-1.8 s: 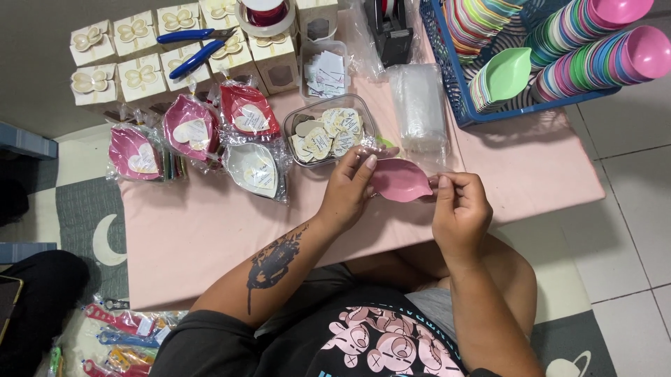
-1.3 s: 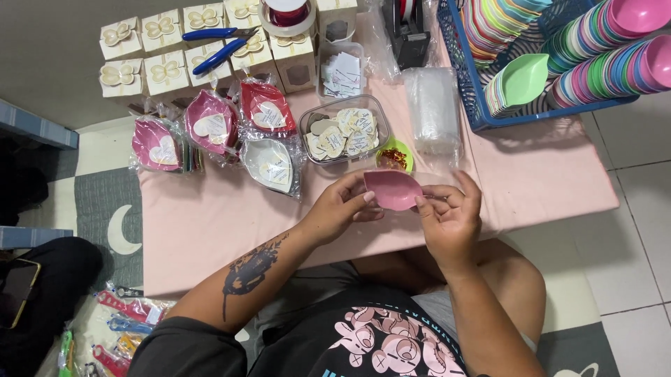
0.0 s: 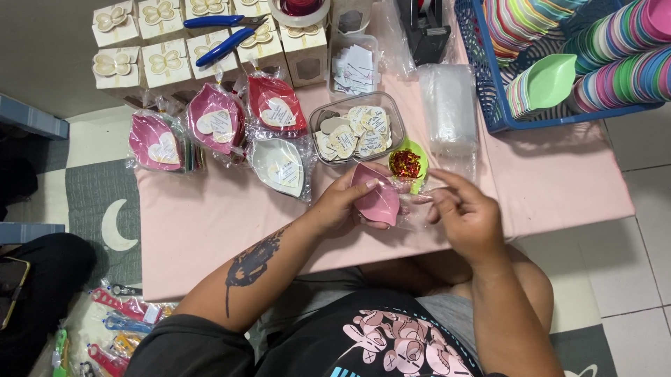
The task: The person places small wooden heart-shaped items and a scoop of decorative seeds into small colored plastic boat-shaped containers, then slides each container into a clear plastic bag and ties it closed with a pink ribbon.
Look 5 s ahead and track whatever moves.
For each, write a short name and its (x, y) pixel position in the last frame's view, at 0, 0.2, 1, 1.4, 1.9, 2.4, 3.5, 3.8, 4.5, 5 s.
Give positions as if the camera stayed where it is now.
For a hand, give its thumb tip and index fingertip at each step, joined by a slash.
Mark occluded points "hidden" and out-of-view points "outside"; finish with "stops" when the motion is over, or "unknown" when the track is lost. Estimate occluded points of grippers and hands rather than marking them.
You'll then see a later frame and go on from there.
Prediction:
pink leaf-shaped plastic dish: (375, 196) (370, 194) (374, 200) (380, 188) (379, 183) (387, 190) (391, 198) (388, 196) (401, 212) (384, 202)
clear plastic bag: (392, 200) (386, 199) (391, 207) (396, 189) (396, 184) (397, 191) (400, 198) (398, 197) (412, 213) (395, 197)
heart-shaped thank-you tag: hidden hidden (373, 120) (439, 145) (445, 189) (428, 192) (388, 197) (387, 194) (398, 207) (383, 202)
left hand: (372, 177)/(382, 169) (364, 179)/(378, 172) (368, 181)/(390, 177) (365, 175)/(386, 161) (347, 156)/(384, 157) (354, 166)/(384, 165) (366, 170)/(392, 174) (368, 169)/(393, 167) (410, 243)/(410, 183) (398, 219)/(398, 183)
right hand: (435, 192)/(431, 172) (453, 141)/(445, 136) (385, 137)/(385, 129) (455, 148)/(460, 133) (465, 188)/(467, 182) (447, 190)/(453, 184) (424, 201)/(455, 169) (419, 208)/(447, 174) (432, 208)/(434, 187) (430, 219)/(454, 182)

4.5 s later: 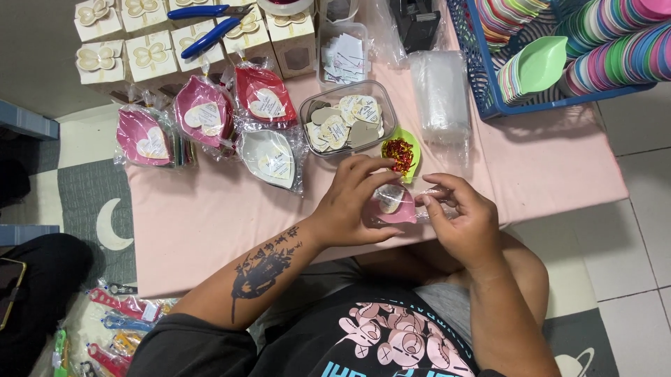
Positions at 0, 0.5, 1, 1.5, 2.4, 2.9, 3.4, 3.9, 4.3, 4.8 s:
pink leaf-shaped plastic dish: (392, 204) (375, 194) (374, 188) (379, 186) (385, 203) (379, 208) (383, 213) (377, 218) (377, 224) (376, 229)
clear plastic bag: (404, 204) (387, 189) (386, 176) (391, 174) (398, 201) (393, 205) (388, 213) (391, 217) (390, 227) (386, 234)
heart-shaped thank-you tag: (389, 199) (374, 194) hidden hidden hidden hidden hidden hidden hidden hidden
left hand: (403, 235)/(401, 174) (390, 211)/(390, 174) (365, 177)/(388, 180) (367, 192)/(390, 171) (395, 220)/(398, 181) (384, 221)/(392, 185) (381, 219)/(391, 194) (380, 228)/(387, 203) (382, 240)/(391, 217) (382, 245)/(391, 223)
right hand: (425, 199)/(426, 178) (422, 210)/(445, 171) (435, 192)/(446, 185) (392, 209)/(393, 191) (410, 200)/(411, 195) (414, 203)/(428, 187) (397, 208)/(393, 202) (409, 237)/(392, 206) (406, 231)/(395, 222) (397, 234)/(385, 231)

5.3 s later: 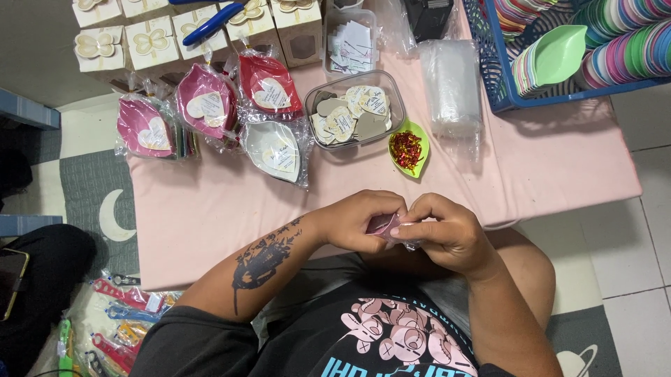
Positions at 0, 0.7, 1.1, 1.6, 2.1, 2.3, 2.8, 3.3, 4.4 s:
pink leaf-shaped plastic dish: (382, 225) (383, 223) (383, 222) (381, 220) (382, 218) (385, 218) (379, 211) (385, 214) (387, 211)
clear plastic bag: (389, 228) (390, 225) (390, 223) (390, 218) (389, 216) (392, 217) (386, 211) (392, 215) (397, 211)
left hand: (384, 246)/(393, 230) (390, 245)/(387, 227) (397, 241)/(390, 227) (398, 234)/(394, 211) (399, 226)/(391, 200) (406, 233)/(397, 201) (404, 222)/(398, 208) (406, 226)/(400, 212) (409, 211)/(404, 198)
right hand: (406, 227)/(395, 235) (404, 223)/(394, 223) (405, 223)/(401, 227) (411, 218)/(403, 224) (403, 216)/(400, 206) (409, 214)/(403, 210) (415, 216)/(405, 214) (413, 226)/(407, 217) (417, 209)/(412, 207)

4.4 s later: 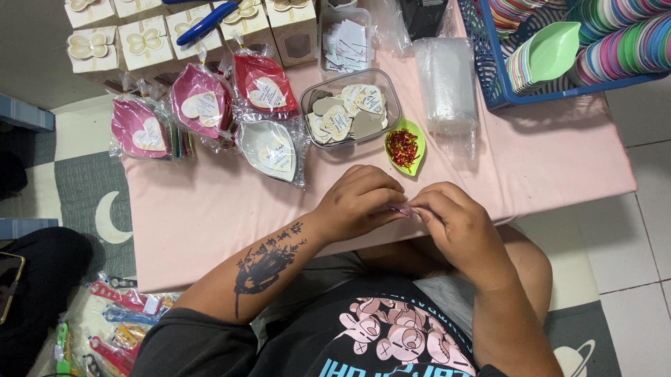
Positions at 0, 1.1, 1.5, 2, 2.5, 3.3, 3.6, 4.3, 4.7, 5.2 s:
left hand: (408, 210)/(403, 198) (401, 225)/(413, 186) (402, 216)/(411, 182) (395, 208)/(406, 192) (394, 217)/(408, 205) (401, 218)/(400, 196) (398, 219)/(397, 205) (397, 207)/(396, 191) (404, 209)/(400, 194) (399, 207)/(396, 206)
right hand: (416, 208)/(411, 206) (413, 213)/(410, 212) (414, 204)/(415, 201) (415, 202)/(412, 199) (412, 210)/(407, 213) (409, 211)/(405, 210) (406, 209)/(403, 208) (406, 199)/(403, 195) (409, 195)/(408, 193) (408, 193)/(406, 191)

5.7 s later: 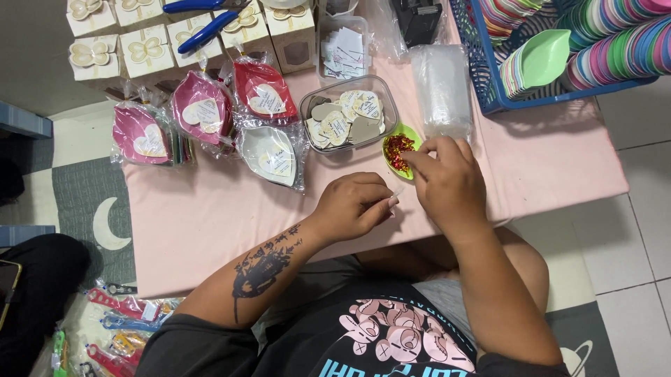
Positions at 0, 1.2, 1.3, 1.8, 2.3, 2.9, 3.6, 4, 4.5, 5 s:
clear plastic bag: (392, 201) (385, 201) (385, 201) (383, 203) stops
red metallic twist tie: hidden hidden hidden hidden (402, 169) (392, 187) (392, 192) (392, 195) (391, 187) (395, 189)
left hand: (390, 201)/(389, 203) (386, 194)/(387, 198) (386, 193)/(387, 197) (385, 193)/(387, 196) (385, 191)/(386, 195) (383, 185)/(386, 192) (386, 191)/(390, 189) (387, 194)/(392, 190) (383, 185)/(394, 183) (385, 190)/(396, 184)
right hand: (415, 159)/(406, 159) (407, 164)/(406, 161) (407, 165)/(406, 160) (407, 161)/(408, 155) (406, 167)/(406, 168) (398, 193)/(400, 190) (397, 197)/(400, 196) (394, 199)/(398, 195) (396, 194)/(396, 188) (395, 201)/(403, 184)

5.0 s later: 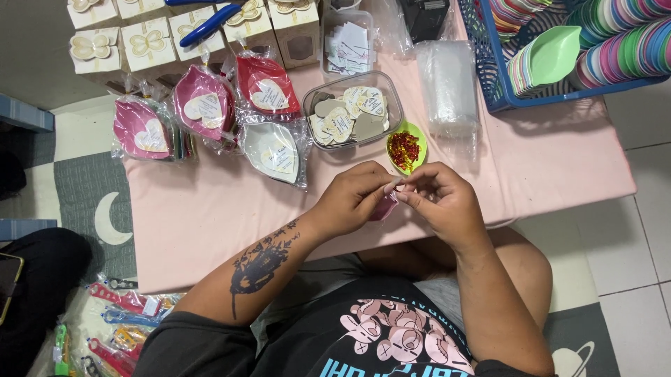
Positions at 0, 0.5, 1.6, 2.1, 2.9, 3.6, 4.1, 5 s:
left hand: (390, 188)/(401, 182) (393, 198)/(398, 196) (395, 202)/(397, 197) (393, 196)/(393, 187) (391, 189)/(398, 184) (394, 190)/(390, 187) stops
right hand: (399, 199)/(407, 182) (401, 203)/(402, 195) (404, 206)/(405, 191) (404, 197)/(410, 191) (403, 183)/(408, 184) (397, 190)/(400, 187) (390, 190)/(400, 186) (401, 198)/(407, 186)

